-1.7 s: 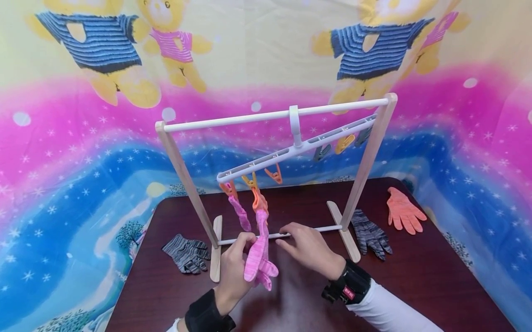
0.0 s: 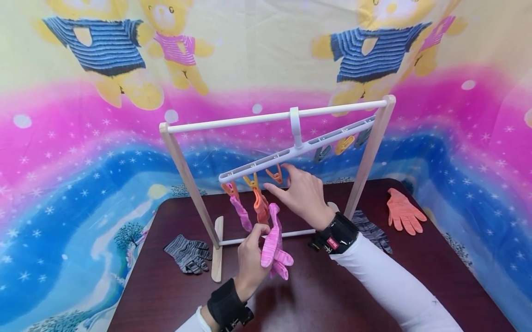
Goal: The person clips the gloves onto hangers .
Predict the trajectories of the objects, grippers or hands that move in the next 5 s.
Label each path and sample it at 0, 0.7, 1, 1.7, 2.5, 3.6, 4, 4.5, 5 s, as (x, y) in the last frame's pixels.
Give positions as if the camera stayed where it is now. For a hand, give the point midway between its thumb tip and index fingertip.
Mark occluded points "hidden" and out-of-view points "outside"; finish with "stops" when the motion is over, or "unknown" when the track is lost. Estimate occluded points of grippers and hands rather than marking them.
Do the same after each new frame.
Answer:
pink glove: (274, 243) (274, 241) (274, 238) (275, 229) (274, 221) (271, 219) stops
white clip hanger: (298, 149) (298, 149) (298, 149) (297, 147) (295, 147) (289, 147) stops
left hand: (274, 236) (276, 235) (276, 233) (276, 225) (273, 217) (271, 210) stops

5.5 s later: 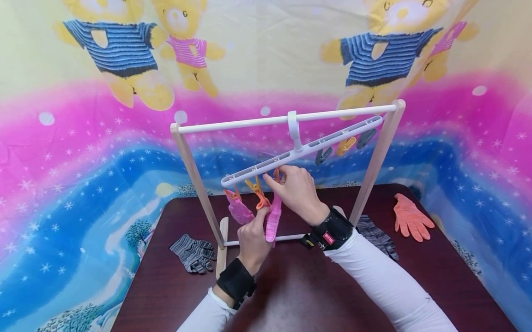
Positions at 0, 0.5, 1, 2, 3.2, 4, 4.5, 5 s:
pink glove: (274, 219) (277, 218) (276, 215) (274, 209) (278, 204) stops
left hand: (274, 214) (277, 220) (275, 224) (270, 226) (265, 230) (263, 234) (264, 238) (268, 243)
right hand: (273, 180) (273, 180) (275, 182) (277, 178) (292, 189) (294, 206) (296, 219) (299, 229)

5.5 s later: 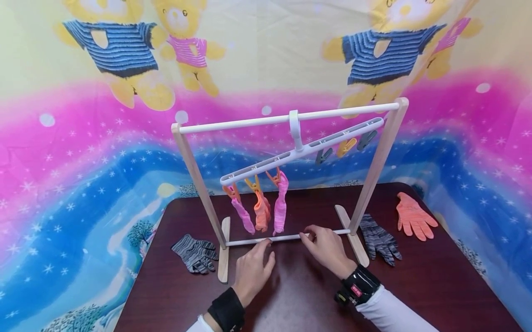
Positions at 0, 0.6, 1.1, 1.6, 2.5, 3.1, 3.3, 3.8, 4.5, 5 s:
gray striped knit glove: (380, 239) (380, 239) (380, 239) (380, 239) (380, 239) (373, 229) (372, 229) (374, 235) stops
left hand: (275, 248) (280, 252) (286, 254) (295, 256) (308, 263) (314, 267) (314, 269) (314, 270) (318, 273) (319, 268)
right hand: (305, 235) (316, 238) (327, 241) (340, 244) (360, 237) (371, 236) (373, 238) (376, 247) (382, 243) (382, 242)

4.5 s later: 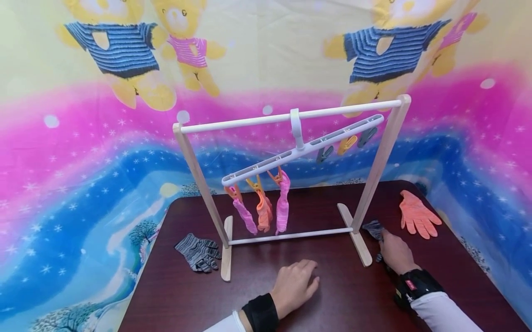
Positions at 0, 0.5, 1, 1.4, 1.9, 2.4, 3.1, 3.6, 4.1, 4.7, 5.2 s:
gray striped knit glove: (377, 234) (378, 238) (378, 242) (375, 241) (371, 237) (366, 235) (358, 234) (353, 234) (349, 232) (347, 230) (346, 228)
left hand: (320, 273) (321, 268) (320, 262) (318, 256) (316, 253) (318, 251) (321, 233) (322, 221) (322, 205) (325, 186) (325, 172)
right hand: (385, 243) (386, 242) (382, 238) (380, 235) (377, 229) (373, 227) (364, 226) (359, 227) (354, 224) (353, 221) (352, 219)

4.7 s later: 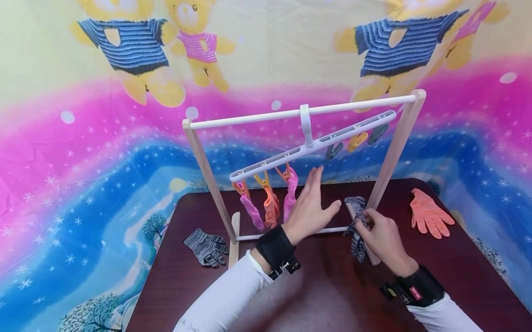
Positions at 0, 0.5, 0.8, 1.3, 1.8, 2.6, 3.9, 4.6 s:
white clip hanger: (309, 147) (309, 147) (309, 147) (309, 146) (311, 147) (307, 151) (302, 151) (298, 152)
left hand: (334, 184) (335, 170) (338, 161) (335, 153) (342, 156) (338, 159) (338, 165) (338, 170)

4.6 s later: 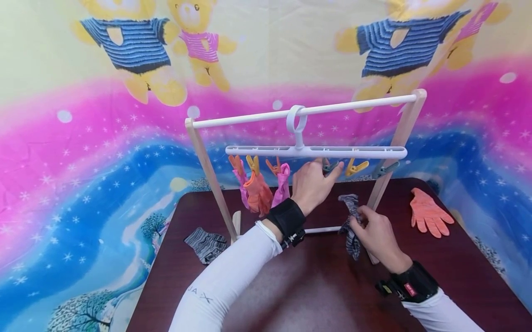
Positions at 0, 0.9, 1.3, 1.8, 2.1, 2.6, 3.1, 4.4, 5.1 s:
gray striped knit glove: (351, 227) (345, 222) (339, 218) (334, 215) (331, 212) (328, 209) (322, 207) (319, 208) (316, 209)
left hand: (339, 169) (330, 168) (326, 168) (327, 168) (328, 167) (327, 167) (328, 168) (333, 171) (337, 164)
right hand: (357, 217) (351, 213) (346, 210) (342, 209) (339, 206) (336, 203) (328, 203) (323, 200) (321, 201)

